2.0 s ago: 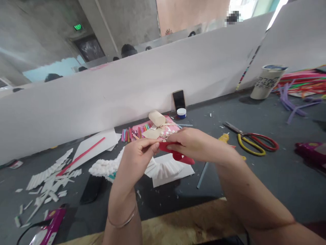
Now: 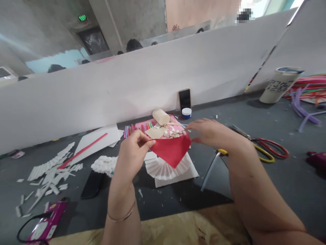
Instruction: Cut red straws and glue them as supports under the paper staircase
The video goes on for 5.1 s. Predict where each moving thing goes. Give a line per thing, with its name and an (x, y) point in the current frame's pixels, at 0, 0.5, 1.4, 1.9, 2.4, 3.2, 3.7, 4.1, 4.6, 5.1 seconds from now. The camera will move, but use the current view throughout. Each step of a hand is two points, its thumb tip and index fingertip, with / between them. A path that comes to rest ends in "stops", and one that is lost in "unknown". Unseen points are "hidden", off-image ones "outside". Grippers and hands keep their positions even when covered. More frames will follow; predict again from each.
red paper sheet rolled into a straw: (172, 149) (169, 163) (164, 156) (166, 153) (167, 152) (168, 148) (167, 147) (168, 144) stops
left hand: (154, 141)/(149, 144) (163, 146)/(162, 149) (164, 136)/(165, 142) (167, 134)/(165, 139) (165, 133)/(164, 140) (165, 134)/(163, 140) (164, 132)/(162, 141) (162, 130)/(159, 142) (165, 132)/(162, 139) (164, 134)/(160, 141)

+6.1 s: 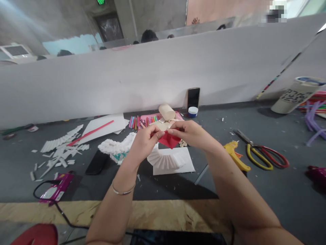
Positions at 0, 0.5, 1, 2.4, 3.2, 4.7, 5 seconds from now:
red paper sheet rolled into a straw: (169, 140) (171, 135) (171, 141) (175, 163) (186, 177) (196, 184) (192, 187)
left hand: (163, 132)/(160, 138) (164, 132)/(167, 135) (165, 139)/(166, 142) (176, 167)/(173, 164) (191, 176)/(186, 174) (198, 187)/(194, 183) (200, 189)/(195, 183)
right hand: (169, 131)/(172, 137) (170, 132)/(170, 134) (172, 138)/(168, 138) (185, 164)/(184, 166) (191, 168)/(190, 172) (197, 179)/(196, 181) (195, 181)/(194, 183)

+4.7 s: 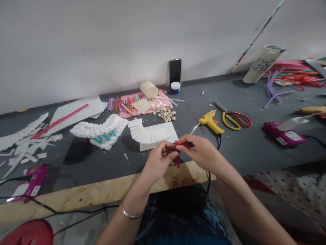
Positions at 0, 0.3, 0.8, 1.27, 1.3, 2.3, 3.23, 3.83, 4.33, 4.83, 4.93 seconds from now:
red paper sheet rolled into a straw: (177, 151) (174, 154) (175, 153) (175, 158) (175, 158) (171, 157) (172, 161) (174, 159) (169, 159) (167, 155) (166, 155)
yellow hot glue gun: (210, 121) (210, 121) (210, 121) (210, 121) (210, 121) (210, 121) (210, 121) (208, 119) (214, 118) (212, 142) (206, 151)
left hand: (179, 153)/(176, 151) (180, 153)/(177, 150) (178, 151)/(175, 150) (177, 149)/(176, 151) (176, 148)/(176, 151) (176, 152)/(168, 154) (175, 156)/(175, 153) (174, 151)/(172, 150) (169, 151)/(168, 148) (166, 148)/(166, 146) (165, 148)/(165, 145)
right hand: (178, 147)/(177, 148) (177, 148)/(176, 150) (178, 147)/(177, 149) (188, 139)/(188, 141) (192, 135)/(192, 137) (175, 150)/(175, 155) (178, 151)/(178, 156) (206, 126)/(210, 120) (218, 124)/(218, 122) (204, 158)/(196, 159) (200, 164)/(192, 161)

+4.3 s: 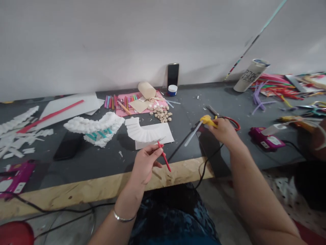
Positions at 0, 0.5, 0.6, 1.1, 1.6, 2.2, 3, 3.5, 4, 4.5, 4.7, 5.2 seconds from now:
yellow hot glue gun: (208, 121) (205, 141) (199, 149) (193, 156) (194, 156) (198, 157) (211, 129) (206, 129) stops
left hand: (165, 149)/(163, 147) (162, 146)/(162, 144) (161, 146)/(161, 144) (164, 147)/(163, 145) (165, 148)/(164, 146) (164, 147)/(163, 145) (163, 147)/(161, 145) (163, 148)/(159, 148) (160, 148)/(154, 151) stops
right hand: (211, 127)/(211, 125) (197, 157)/(190, 157) (194, 162)/(186, 160) (185, 167)/(183, 163) (183, 167)/(184, 165) (188, 167)/(184, 159) (202, 135)/(210, 135) (199, 134)/(210, 135) (198, 135)/(210, 137) stops

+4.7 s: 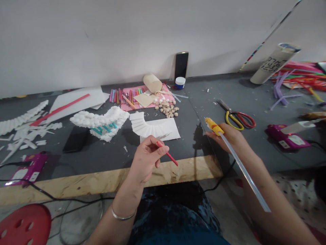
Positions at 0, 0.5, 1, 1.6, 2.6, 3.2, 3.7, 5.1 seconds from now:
red paper sheet rolled into a straw: (168, 153) (170, 156) (166, 157) (159, 158) (160, 140) (170, 132) (173, 132) (163, 148)
yellow hot glue gun: (215, 127) (215, 127) (204, 120) (205, 123) stops
left hand: (169, 146)/(161, 149) (167, 144)/(161, 149) (160, 149)/(156, 152) (161, 155)/(154, 156) (139, 148)/(140, 140) (152, 153)/(151, 145) (139, 140)/(143, 133) (135, 130)/(139, 124)
right hand: (207, 132)/(221, 135) (206, 131)/(220, 135) (203, 128)/(208, 123) (162, 163)/(163, 167) (163, 148)/(162, 149) (172, 140)/(169, 140) (175, 139)/(172, 140) (169, 152)/(170, 156)

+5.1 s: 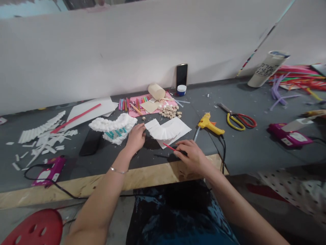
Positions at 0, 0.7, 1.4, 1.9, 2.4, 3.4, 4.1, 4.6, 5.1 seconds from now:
red paper sheet rolled into a straw: (170, 148) (171, 149) (170, 155) (163, 154) (163, 144) (164, 144) (164, 144) (164, 144) (163, 149)
yellow hot glue gun: (208, 124) (208, 124) (208, 124) (205, 122) (226, 124) (198, 158) (199, 158) (199, 159) (215, 130)
left hand: (143, 133)/(147, 127) (158, 149)/(160, 151) (167, 149)/(169, 150) (165, 147)/(169, 147) (165, 146)/(167, 144) stops
right hand: (176, 151)/(177, 155) (176, 153)/(179, 159) (185, 146)/(183, 151) (207, 129)/(210, 124) (217, 135)/(211, 134) (191, 167)/(189, 168) (190, 167)/(190, 169) (191, 166)/(192, 169) (210, 139)/(215, 138)

